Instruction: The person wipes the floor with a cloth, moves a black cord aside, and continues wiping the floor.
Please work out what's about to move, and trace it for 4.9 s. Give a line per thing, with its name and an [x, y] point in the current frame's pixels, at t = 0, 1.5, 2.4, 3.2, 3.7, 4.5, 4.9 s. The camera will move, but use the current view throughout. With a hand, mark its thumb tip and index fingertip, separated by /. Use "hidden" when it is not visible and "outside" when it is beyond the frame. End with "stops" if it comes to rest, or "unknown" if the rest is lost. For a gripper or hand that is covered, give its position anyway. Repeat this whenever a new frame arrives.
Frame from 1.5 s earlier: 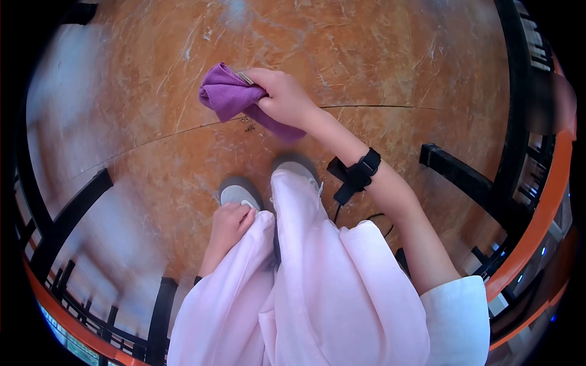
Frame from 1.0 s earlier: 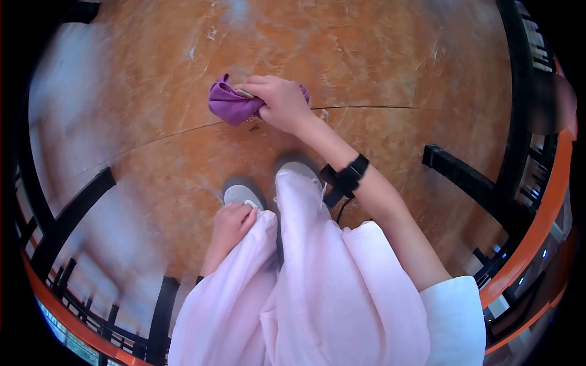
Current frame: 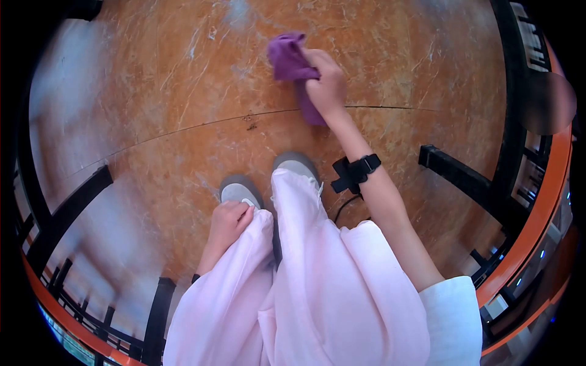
purple cloth: [295, 69] [355, 119] [233, 18] [197, 155] [210, 120] [161, 158] [193, 115]
left hand: [252, 207]/[245, 212] [252, 204]/[245, 210] [246, 208]/[240, 213] [229, 193]/[224, 190] [219, 127]/[194, 111] [174, 156]/[160, 161] [190, 116]/[178, 114]
right hand: [312, 70]/[302, 49] [356, 127]/[369, 114] [251, 15]/[253, 0] [210, 136]/[188, 138] [314, 104]/[311, 82] [261, 173]/[250, 167] [264, 168]/[254, 163]

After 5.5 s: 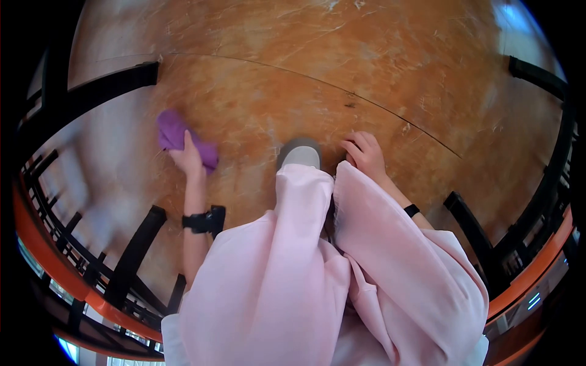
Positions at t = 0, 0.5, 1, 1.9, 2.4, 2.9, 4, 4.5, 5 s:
purple cloth: [179, 137] [333, 70] [180, 168] [175, 239] [168, 200] [179, 167] [258, 105] [370, 170] [312, 171]
left hand: [187, 128]/[177, 132] [329, 77]/[313, 65] [174, 169]/[172, 166] [169, 243]/[167, 238] [162, 201]/[158, 192] [187, 167]/[172, 166] [274, 108]/[253, 96] [350, 169]/[367, 162] [307, 179]/[309, 161]
right hand: [347, 150]/[343, 142] [346, 151]/[341, 142] [332, 171]/[325, 163] [298, 197]/[290, 196] [293, 198]/[289, 195] [338, 214]/[336, 212] [298, 257]/[301, 254] stops

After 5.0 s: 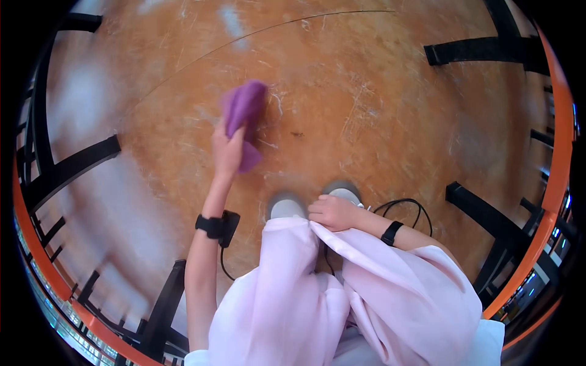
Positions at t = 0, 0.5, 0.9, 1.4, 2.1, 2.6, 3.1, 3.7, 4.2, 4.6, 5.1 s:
purple cloth: [245, 113] [301, 120] [265, 124] [249, 134] [286, 124] [297, 117] [308, 97] [246, 139] [289, 116] [306, 128] [256, 137]
left hand: [244, 122]/[238, 109] [295, 132]/[289, 120] [262, 134]/[258, 126] [240, 137]/[234, 129] [279, 136]/[268, 123] [290, 133]/[283, 115] [294, 109]/[298, 91] [253, 151]/[239, 140] [284, 132]/[275, 116] [293, 143]/[290, 122] [252, 147]/[243, 135]

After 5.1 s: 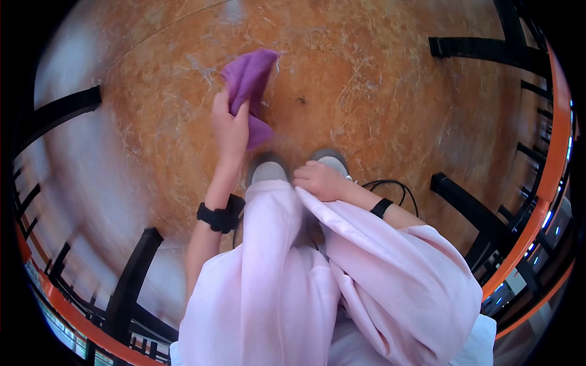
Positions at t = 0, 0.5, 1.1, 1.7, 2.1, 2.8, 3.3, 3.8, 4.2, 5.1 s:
purple cloth: [250, 88] [288, 91] [268, 96] [256, 100] [244, 98] [319, 123] [399, 95] [397, 97] [405, 103] [405, 93]
left hand: [244, 98]/[236, 85] [287, 94]/[277, 83] [271, 96]/[259, 86] [252, 98]/[243, 91] [237, 104]/[227, 90] [297, 139]/[315, 111] [292, 190]/[300, 179] stops
right hand: [300, 190]/[302, 184] [300, 189]/[300, 184] [301, 189]/[303, 185] [301, 188]/[302, 184] [301, 189]/[301, 184] [347, 138]/[340, 114] [402, 107]/[420, 97] [394, 82]/[410, 69] [421, 77]/[424, 68] [415, 97]/[425, 91]

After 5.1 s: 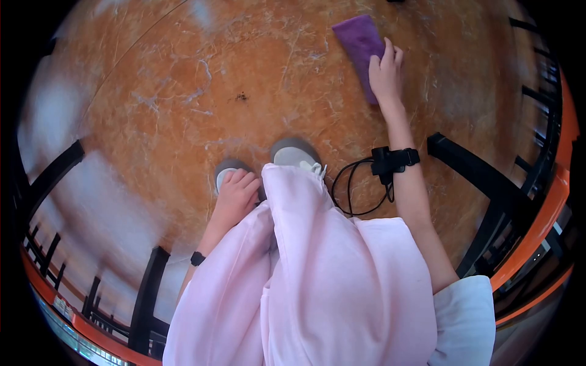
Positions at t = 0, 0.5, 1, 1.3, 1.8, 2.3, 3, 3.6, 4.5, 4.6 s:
purple cloth: [362, 51] [340, 66] [406, 157] [353, 80] [359, 103] [390, 154] [412, 201] [321, 110] [218, 70] [213, 82]
black cord: [353, 187] [353, 187] [353, 187] [361, 155] [337, 168] [371, 222] [348, 251] [299, 304] stops
left hand: [255, 191]/[259, 182] [258, 190]/[259, 181] [259, 188]/[259, 180] [256, 187]/[259, 179] [256, 187]/[259, 180] [257, 188]/[262, 180] [269, 182]/[271, 177] [279, 266]/[279, 264] [284, 250]/[283, 247] [284, 249]/[283, 246]
right hand: [373, 53]/[386, 42] [339, 82]/[363, 63] [402, 154]/[407, 162] [345, 85]/[364, 85] [371, 101]/[369, 97] [386, 269]/[381, 266] [416, 210]/[417, 207] [318, 121]/[333, 104] [229, 73]/[223, 53] [230, 84]/[214, 71]

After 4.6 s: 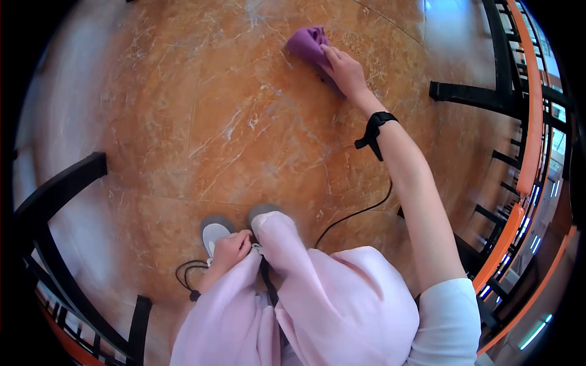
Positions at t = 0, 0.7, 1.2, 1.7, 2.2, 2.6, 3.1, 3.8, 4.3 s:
purple cloth: [310, 48] [316, 115] [302, 125] [305, 128] [312, 130] [316, 127] [335, 130] [377, 144] [296, 129]
right hand: [323, 60]/[324, 43] [322, 121]/[331, 106] [306, 133]/[315, 117] [315, 135]/[322, 120] [319, 136]/[328, 122] [315, 134]/[331, 118] [321, 138]/[340, 121] [373, 145]/[388, 139] [301, 136]/[309, 118]

